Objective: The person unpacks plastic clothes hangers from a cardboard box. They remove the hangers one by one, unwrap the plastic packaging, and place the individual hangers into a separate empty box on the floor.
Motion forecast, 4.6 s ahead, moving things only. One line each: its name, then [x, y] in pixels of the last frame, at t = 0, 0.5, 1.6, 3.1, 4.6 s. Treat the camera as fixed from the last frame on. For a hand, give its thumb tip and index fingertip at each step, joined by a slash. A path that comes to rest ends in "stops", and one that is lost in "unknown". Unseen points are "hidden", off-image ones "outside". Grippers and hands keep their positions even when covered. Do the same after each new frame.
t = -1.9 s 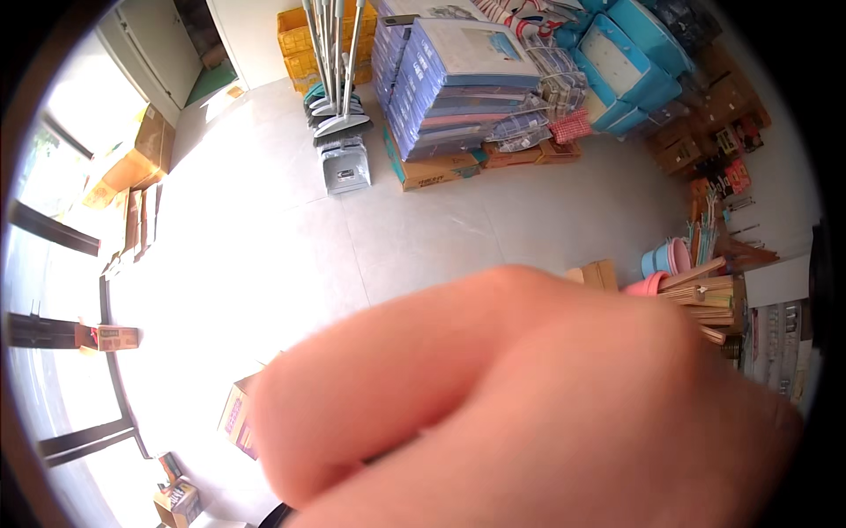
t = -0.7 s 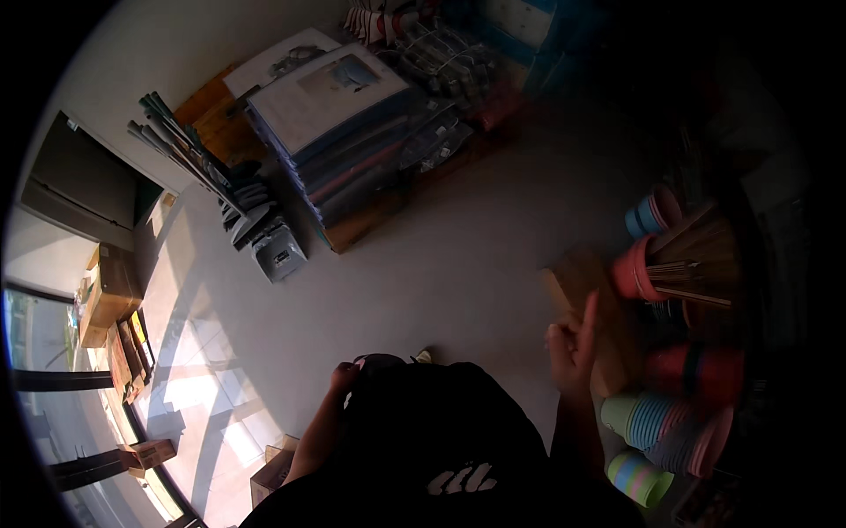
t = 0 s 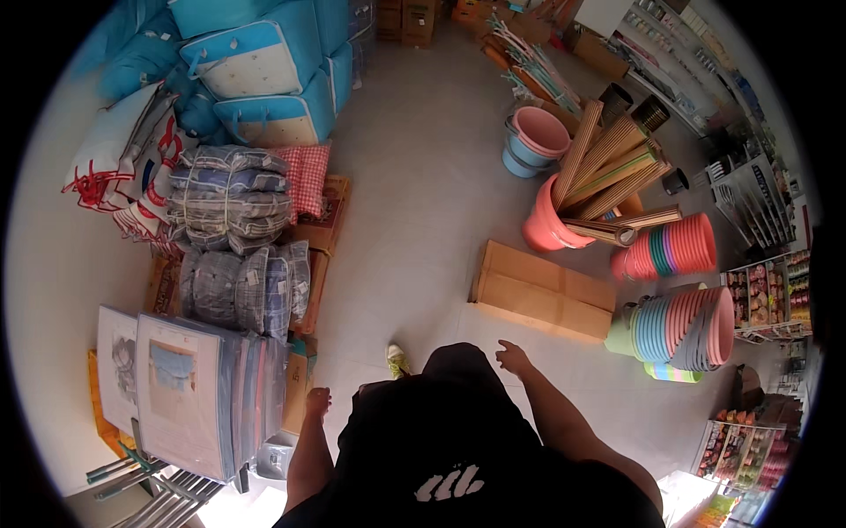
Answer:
left hand: [328, 388]/[330, 392] [331, 249]/[331, 256] [419, 79]/[416, 83] [535, 209]/[554, 198] [456, 157]/[450, 155]
right hand: [496, 355]/[497, 341] [482, 275]/[482, 274] [501, 165]/[500, 173] [365, 298]/[364, 303] [509, 251]/[509, 257]

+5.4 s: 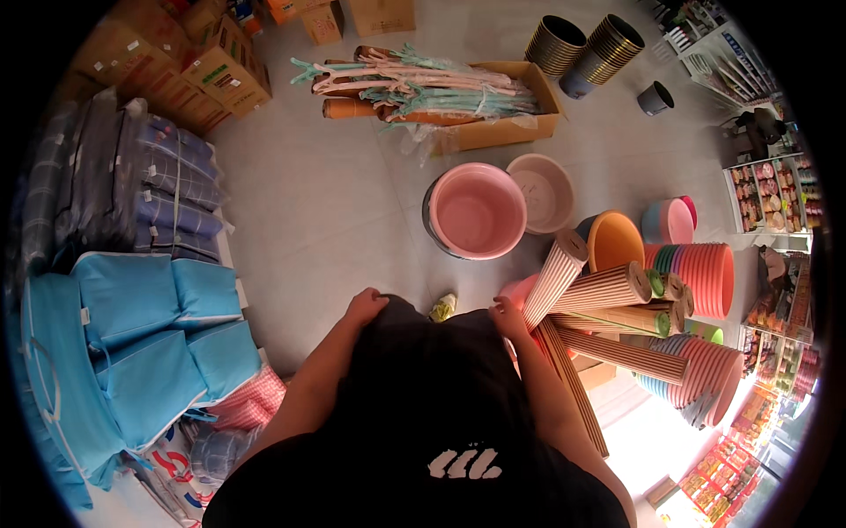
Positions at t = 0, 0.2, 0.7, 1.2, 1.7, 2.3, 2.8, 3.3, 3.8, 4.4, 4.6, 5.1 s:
long open cardboard box of hanger poles: [482, 106] [482, 106] [482, 106] [482, 106] [482, 106] [482, 106] [482, 106] [482, 106] [482, 106] [484, 107] [482, 107] [475, 125]
wrapped bundle of pink and teal hanger poles: [420, 86] [420, 86] [420, 86] [420, 86] [420, 86] [420, 86] [420, 86] [420, 86] [420, 86] [442, 89] [438, 92] [418, 98]
left hand: [386, 302]/[375, 295] [407, 222]/[399, 214] [445, 77]/[442, 60] [450, 80]/[444, 78] [451, 71]/[436, 77] [409, 64]/[405, 62] [332, 59]/[329, 60] [252, 164]/[251, 165] [469, 137]/[471, 130] [474, 134]/[472, 134] [467, 137]/[466, 138] [421, 139]/[421, 140]
right hand: [490, 309]/[495, 299] [480, 253]/[482, 250] [443, 144]/[443, 162] [450, 95]/[453, 125] [456, 106]/[454, 131] [448, 117]/[432, 136] [423, 140]/[407, 154] [430, 188]/[421, 198] [405, 268]/[402, 275] [405, 240]/[404, 244] [412, 245]/[409, 251] [434, 238]/[434, 244]

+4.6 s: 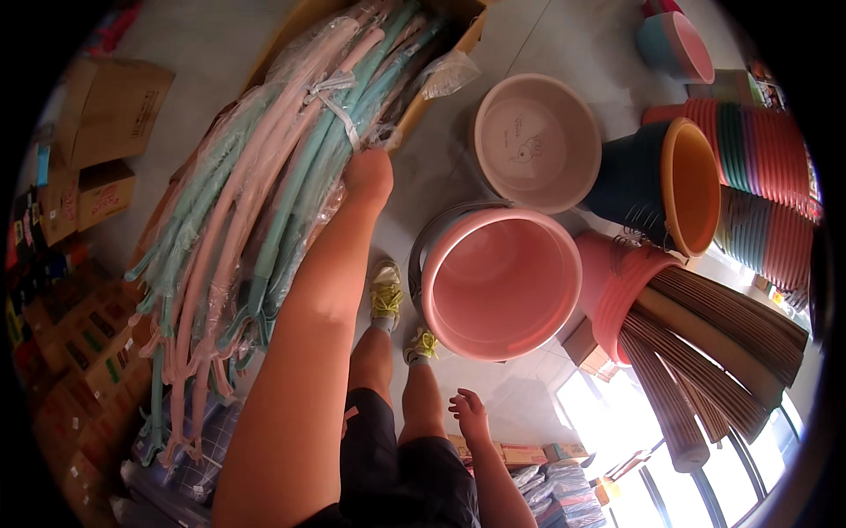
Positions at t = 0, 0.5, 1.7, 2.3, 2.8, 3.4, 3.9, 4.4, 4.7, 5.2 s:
long open cardboard box of hanger poles: [346, 92] [369, 126] [371, 156] [359, 210] [351, 213] [363, 291] [392, 332] [403, 342] [379, 303] [399, 334]
wrapped bundle of pink and teal hanger poles: [264, 185] [257, 202] [269, 175] [275, 202] [297, 238] [305, 321] [328, 365] [363, 411] [355, 378] [389, 411]
left hand: [377, 163]/[375, 164] [325, 233]/[326, 231] [278, 232]/[280, 225] [316, 272]/[291, 275] [353, 305]/[342, 300] [362, 368]/[351, 361] [389, 398]/[370, 394] [437, 385]/[431, 401] [443, 375]/[434, 377] [462, 396]/[452, 396]
right hand: [458, 397]/[457, 390] [479, 385]/[480, 376] [483, 183]/[495, 177] [428, 277]/[430, 275] [413, 298]/[414, 300] [417, 371]/[431, 370] [481, 356]/[473, 351] [453, 321]/[454, 300] [444, 306]/[436, 294] [462, 341]/[452, 331]

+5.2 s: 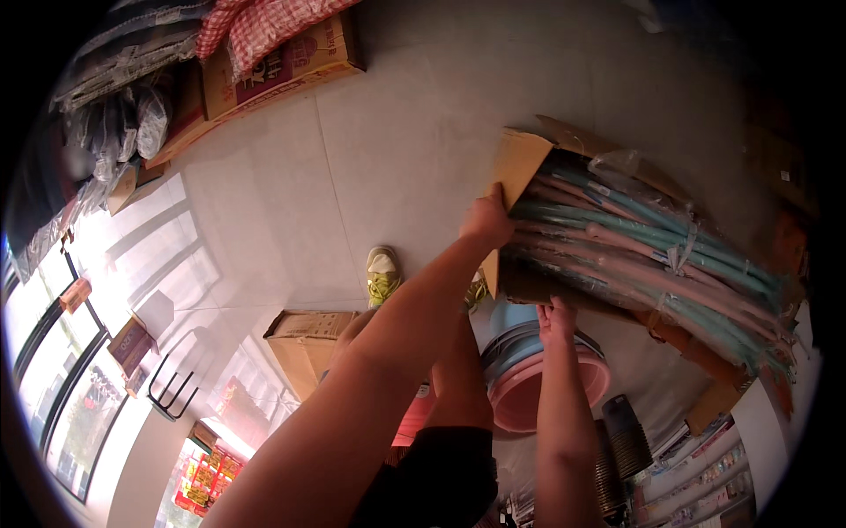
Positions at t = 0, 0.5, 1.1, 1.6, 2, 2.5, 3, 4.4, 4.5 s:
long open cardboard box of hanger poles: [588, 231] [476, 217] [457, 227] [446, 224] [455, 213] [454, 212] [459, 214] [439, 226] [437, 224]
wrapped bundle of pink and teal hanger poles: [661, 257] [580, 247] [577, 236] [564, 242] [570, 233] [568, 231] [566, 227] [571, 260] [572, 259]
left hand: [505, 221]/[494, 185] [332, 228]/[334, 197] [333, 286]/[320, 279] [313, 273]/[303, 259] [318, 272]/[308, 256] [312, 284]/[306, 273] [310, 288]/[302, 274] [294, 267]/[283, 252] [293, 265]/[281, 251]
right hand: [551, 291]/[559, 286] [433, 299]/[437, 295] [552, 309]/[551, 304] [540, 317]/[539, 311] [550, 318]/[547, 314] [551, 310]/[545, 306] [551, 308]/[545, 304] [522, 329]/[518, 324] [521, 329]/[517, 324]

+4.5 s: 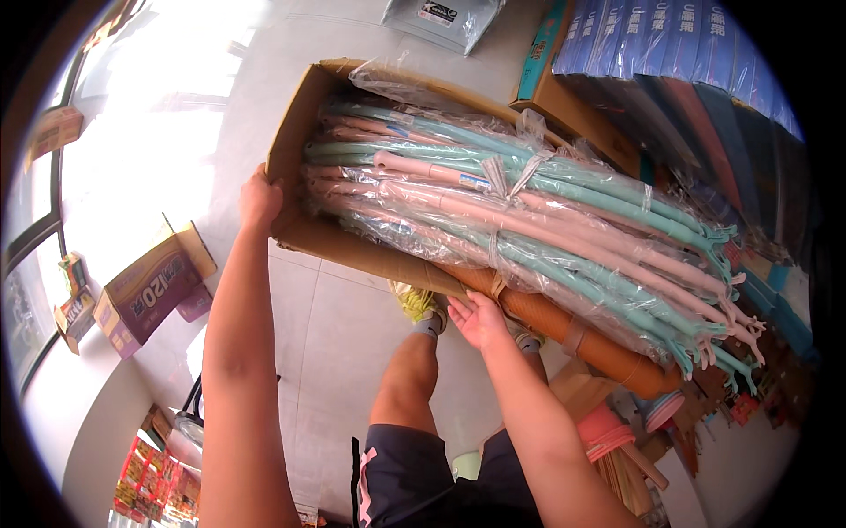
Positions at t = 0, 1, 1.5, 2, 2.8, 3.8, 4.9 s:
wrapped bundle of pink and teal hanger poles: [526, 220] [554, 243] stops
purple and brown cardboard box: [152, 290] [152, 290] [152, 290] [152, 290] [155, 311] [70, 269] hidden
left hand: [278, 180]/[271, 167] [389, 490]/[383, 480] [274, 472]/[272, 461] [153, 405]/[161, 405] [97, 324]/[110, 325] [51, 383]/[58, 359] unknown
right hand: [469, 291]/[465, 289] [580, 420]/[577, 411] [424, 462]/[427, 440] [447, 443]/[454, 429] [131, 304]/[151, 295] [37, 396]/[33, 348] unknown

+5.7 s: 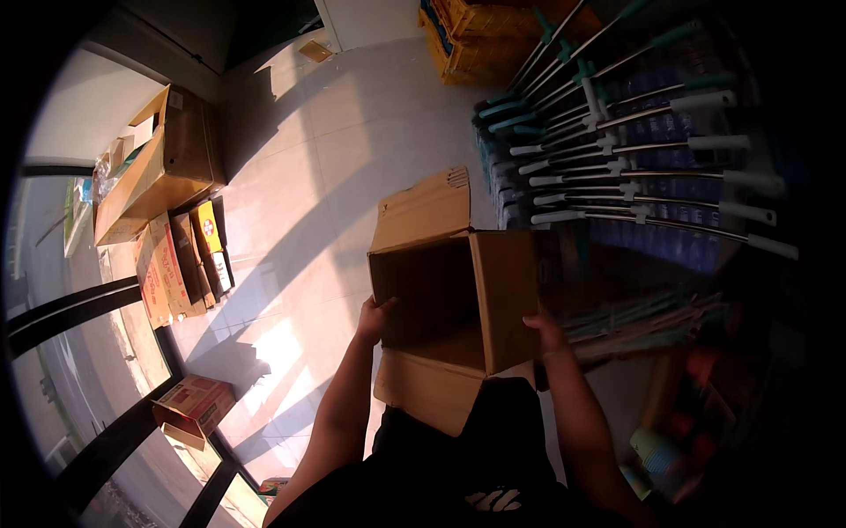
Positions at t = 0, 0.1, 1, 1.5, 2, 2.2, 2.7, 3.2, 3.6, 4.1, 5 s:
purple and brown cardboard box: [443, 301] [430, 285] [400, 203] stops
left hand: [392, 298]/[393, 294] [377, 285]/[377, 281] [379, 237]/[366, 241] [383, 375]/[370, 369] [424, 446]/[418, 442] [426, 446]/[421, 440] [449, 470]/[445, 467] [575, 392]/[568, 382] [630, 330]/[633, 319] [631, 343]/[627, 337] [630, 345]/[623, 340]
right hand: [527, 316]/[516, 293] [521, 295]/[519, 281] [489, 415]/[489, 413] [514, 400]/[512, 395] [559, 417]/[557, 416] [552, 435]/[551, 431] [574, 450]/[576, 443] [629, 402]/[627, 397] [628, 410]/[626, 406] [639, 396]/[636, 392] [687, 334]/[687, 330]

